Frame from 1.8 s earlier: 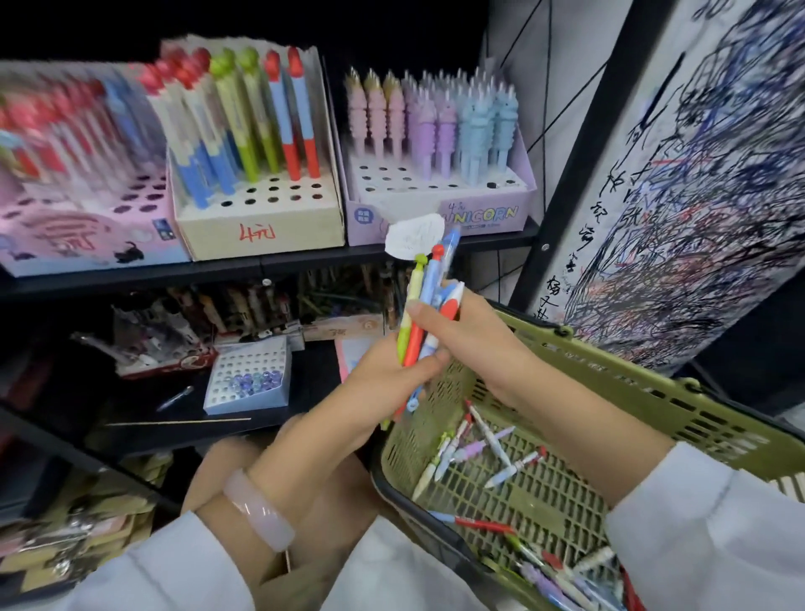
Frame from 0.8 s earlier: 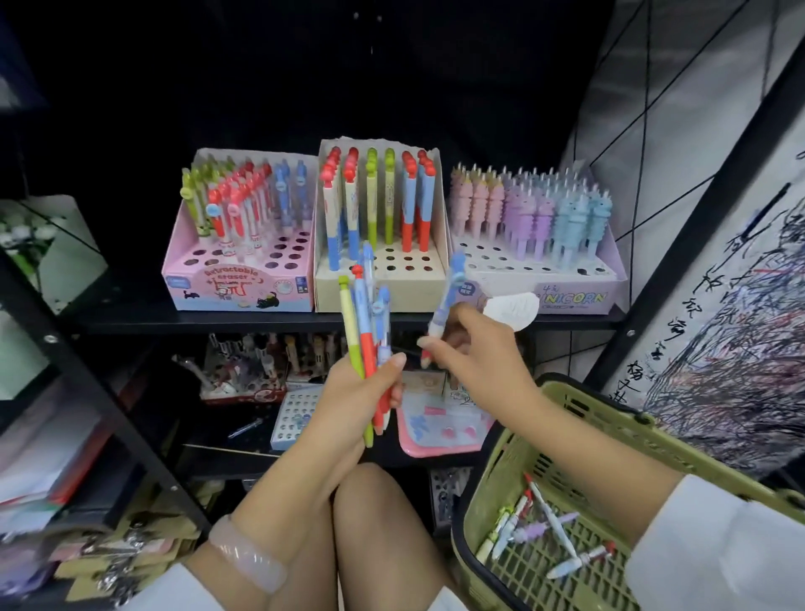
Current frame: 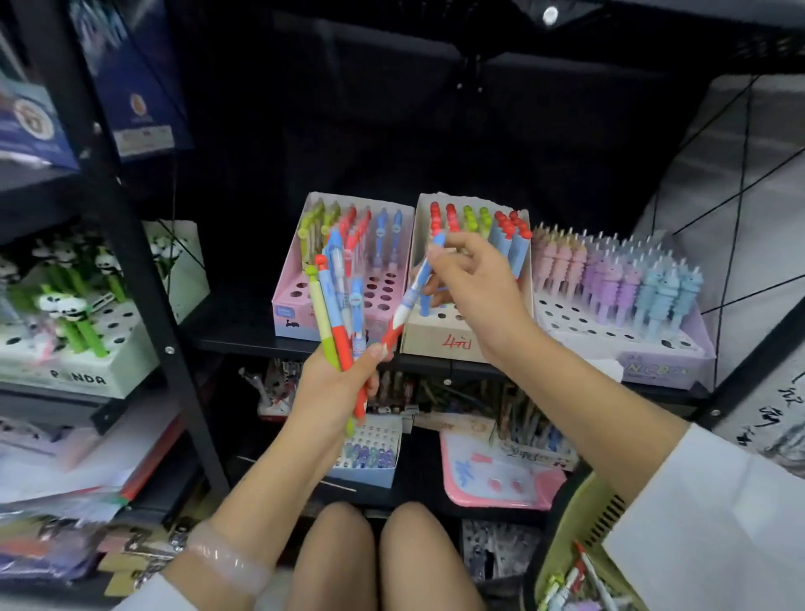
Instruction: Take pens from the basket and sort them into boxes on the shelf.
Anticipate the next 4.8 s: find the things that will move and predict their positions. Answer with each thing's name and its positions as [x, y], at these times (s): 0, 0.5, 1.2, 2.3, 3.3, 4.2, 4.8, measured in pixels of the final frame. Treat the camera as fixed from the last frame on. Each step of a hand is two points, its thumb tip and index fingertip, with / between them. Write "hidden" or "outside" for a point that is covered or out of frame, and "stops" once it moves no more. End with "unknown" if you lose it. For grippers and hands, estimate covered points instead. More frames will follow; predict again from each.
blue and white retractable pen: [414, 291] [397, 235] [390, 241] [375, 244] hidden hidden hidden
blue and white retractable pen: [338, 277] [272, 262] [300, 256] [302, 281] [383, 218] [389, 250] hidden
blue and red ball-top pen: [340, 328] [269, 307] [283, 304] [282, 314] [293, 314] [291, 321] [317, 306]
blue and white retractable pen: [357, 322] [290, 301] [311, 296] hidden hidden hidden hidden
green and cream ball-top pen: [327, 338] [261, 319] [276, 316] [276, 325] [286, 322] [284, 330] [307, 317]
left hand: [375, 344]/[381, 352] [307, 320]/[313, 326] [324, 319]/[332, 325] [322, 328]/[319, 351] [319, 322]/[323, 337] [316, 335]/[319, 350] [339, 317]/[347, 344]
right hand: [428, 244]/[427, 244] [394, 209]/[404, 203] [385, 195]/[387, 189] [369, 225]/[385, 215] [379, 162]/[400, 163] [381, 207]/[373, 212] [332, 232]/[332, 233]

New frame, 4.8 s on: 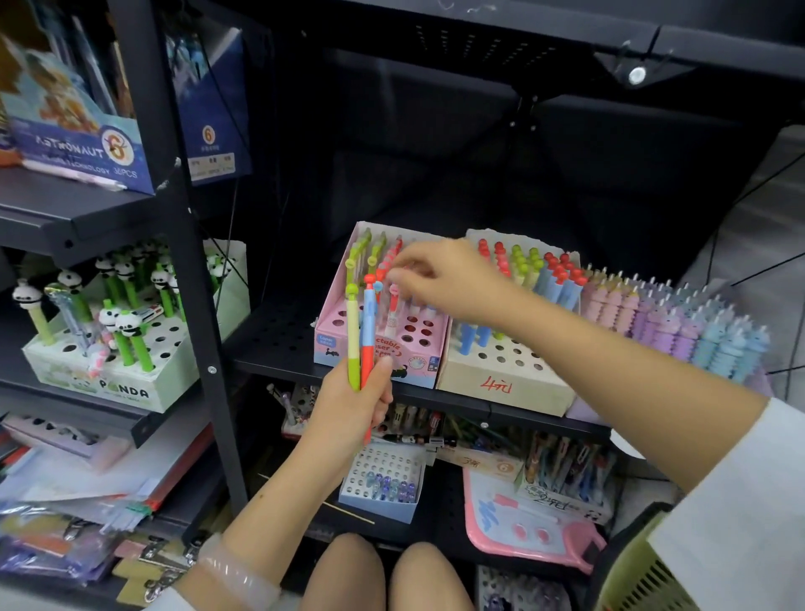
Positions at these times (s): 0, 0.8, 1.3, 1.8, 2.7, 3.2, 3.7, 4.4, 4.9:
blue and red ball-top pen: [367, 345] [593, 287] [547, 318] stops
blue and white retractable pen: hidden [485, 349] [507, 349] [531, 362] [437, 271] [421, 286] hidden hidden hidden
green and cream ball-top pen: [353, 353] [460, 358] [470, 357] [481, 371] [364, 355] [373, 347] [375, 285] [393, 229] [531, 282]
left hand: [385, 355]/[391, 383] [485, 358]/[504, 371] [502, 366]/[514, 370] [513, 370]/[534, 383] [373, 347]/[387, 357] [377, 355]/[392, 367] [369, 335]/[384, 320] [340, 346]/[339, 316] [450, 379]/[455, 348]
right hand: [386, 270]/[384, 270] [604, 257]/[607, 267] [537, 322]/[549, 334] [538, 318]/[528, 322] [437, 233]/[457, 230] [415, 265]/[436, 259] [380, 242]/[385, 250] [405, 166]/[408, 175] [543, 236]/[551, 240]

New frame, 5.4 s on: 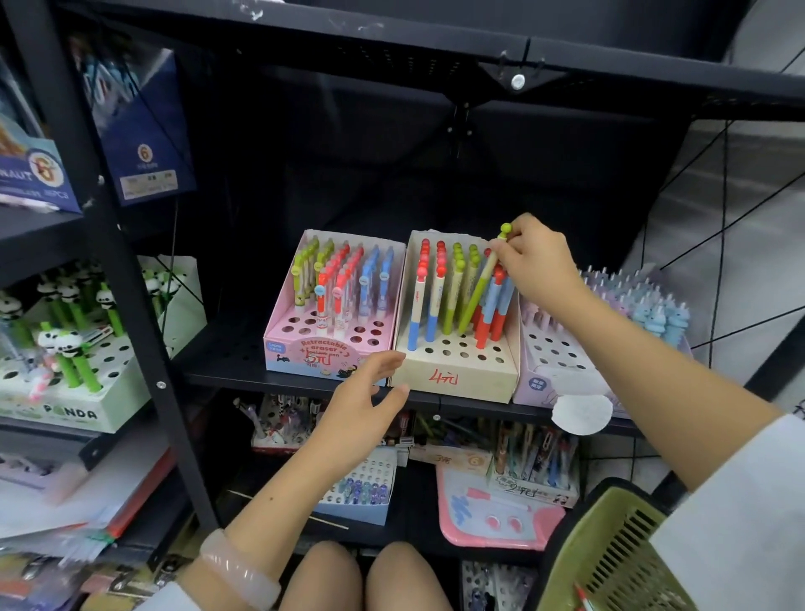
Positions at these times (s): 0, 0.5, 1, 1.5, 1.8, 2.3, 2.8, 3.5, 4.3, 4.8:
green and cream ball-top pen: [483, 280] [471, 291] stops
green and cream retractable pen: hidden hidden hidden hidden hidden hidden outside [547, 459] [481, 390] [476, 377]
purple unicorn pen: hidden hidden hidden outside outside outside outside hidden hidden [468, 389]
blue and white retractable pen: hidden hidden hidden hidden hidden hidden hidden [578, 604] [509, 520] [460, 502]
green and cream ball-top pen: hidden hidden hidden hidden hidden hidden hidden [535, 478] [465, 408] [448, 383]
white and blue pen with red top: hidden hidden hidden hidden hidden hidden hidden [547, 500] [473, 436] [448, 418]
left hand: [407, 382]/[411, 350] [429, 385]/[437, 357] [522, 450]/[536, 425] outside/[644, 609] outside outside outside [580, 507]/[580, 499] [504, 414]/[517, 405] [478, 390]/[490, 416]
right hand: [492, 235]/[504, 240] [476, 266]/[486, 277] [553, 343]/[536, 334] outside outside outside outside [549, 511]/[543, 462] [487, 437]/[500, 384] [484, 369]/[454, 376]

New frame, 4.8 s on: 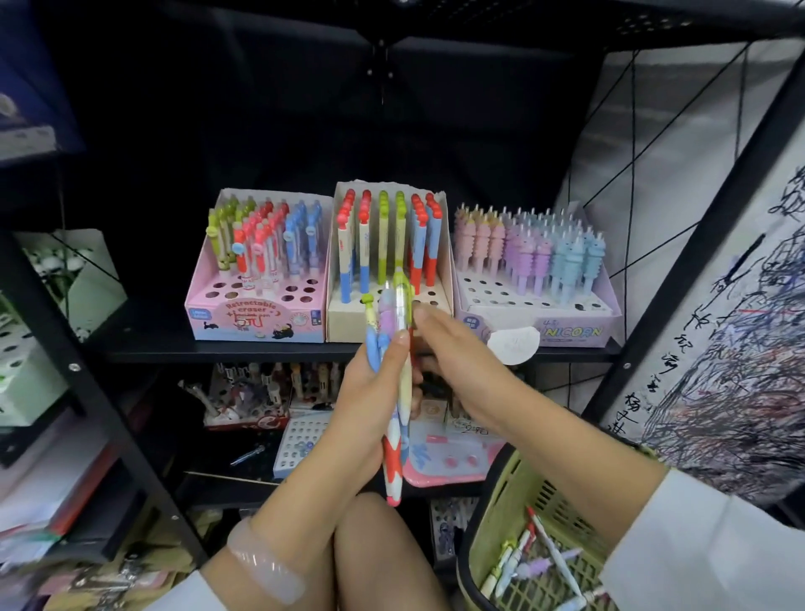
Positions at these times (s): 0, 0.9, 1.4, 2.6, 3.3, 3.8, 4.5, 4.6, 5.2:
green and cream retractable pen: [402, 317] [222, 185] [233, 228] [224, 232] [224, 232] [224, 232] hidden hidden hidden
blue and white retractable pen: hidden [186, 326] [169, 327] [309, 221] [311, 247] stops
purple unicorn pen: [387, 325] [146, 305] [121, 295] [199, 304] [221, 305] [322, 293] [548, 247] [545, 249] [535, 259]
blue and white retractable pen: [392, 435] [184, 394] [162, 388] [239, 389] [231, 391] [315, 389] [444, 362] [446, 363] [437, 346]
green and cream ball-top pen: [374, 325] [109, 300] [83, 294] [171, 303] [174, 289] [270, 279] [434, 309] [435, 310] [426, 295]
white and blue pen with red top: [376, 359] [152, 342] [127, 334] [201, 335] [205, 332] [293, 345] [425, 364] [424, 364] [418, 359]
left hand: [404, 329]/[417, 351] [168, 292]/[190, 324] [148, 291]/[170, 323] [219, 302]/[236, 320] [227, 297]/[245, 319] [305, 294]/[327, 303] [443, 299]/[453, 309] [445, 303]/[452, 320] [446, 290]/[456, 293]
right hand: [408, 308]/[381, 319] [223, 133]/[237, 121] [225, 192]/[226, 185] [295, 175]/[308, 192] [295, 223]/[305, 197] [310, 256]/[312, 262] [550, 217]/[555, 207] [545, 219]/[553, 207] [464, 264]/[468, 281]

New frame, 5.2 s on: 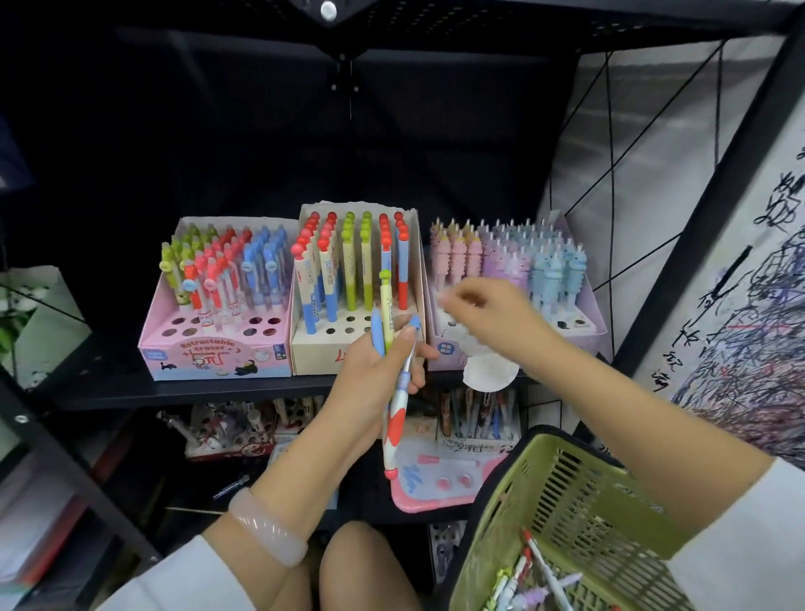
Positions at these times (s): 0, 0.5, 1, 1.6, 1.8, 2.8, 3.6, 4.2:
blue and white retractable pen: [402, 384] [280, 383] [245, 270] [244, 286] stops
green and cream ball-top pen: [387, 330] [236, 330] [128, 357] [152, 345] [170, 343] [343, 256] [337, 262] hidden
white and blue pen with red top: [385, 397] [254, 397] [162, 424] [176, 424] [184, 421] [251, 404] [276, 335] [339, 267]
left hand: [413, 321]/[424, 323] [262, 313]/[287, 317] [156, 335]/[187, 336] [181, 341]/[204, 340] [197, 339]/[219, 334] [249, 346]/[264, 340] [238, 323]/[249, 323] [307, 362]/[318, 356]
right hand: [431, 292]/[437, 309] [277, 303]/[283, 328] [230, 218]/[251, 216] [230, 262]/[256, 256] [195, 231]/[213, 232] [344, 197]/[351, 197] [299, 341]/[259, 315] [339, 248]/[340, 256]

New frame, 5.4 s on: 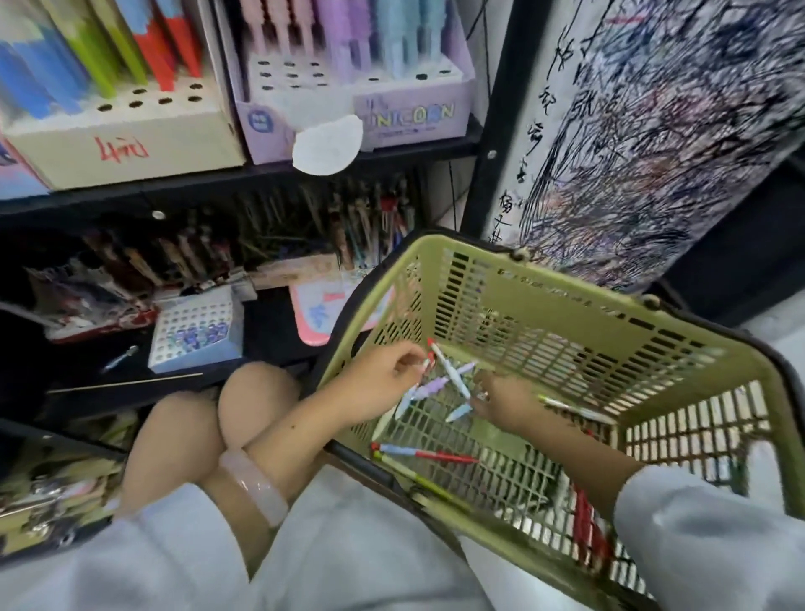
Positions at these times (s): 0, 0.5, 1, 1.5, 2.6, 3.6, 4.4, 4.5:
bunch of assorted pens: hidden [490, 404] [446, 381] [412, 389] [417, 312] [115, 207] outside outside
white retractable pen with red top: hidden hidden hidden hidden [439, 266] [135, 152] outside outside
left hand: [423, 363]/[432, 359] [424, 343]/[435, 338] [405, 329]/[415, 319] [405, 315]/[420, 308] [412, 272]/[399, 242] [120, 177]/[150, 186] outside outside
right hand: [469, 399]/[474, 385] [470, 432]/[479, 422] [436, 385]/[447, 384] [398, 408]/[401, 409] [398, 292]/[388, 277] [75, 77]/[54, 84] outside outside

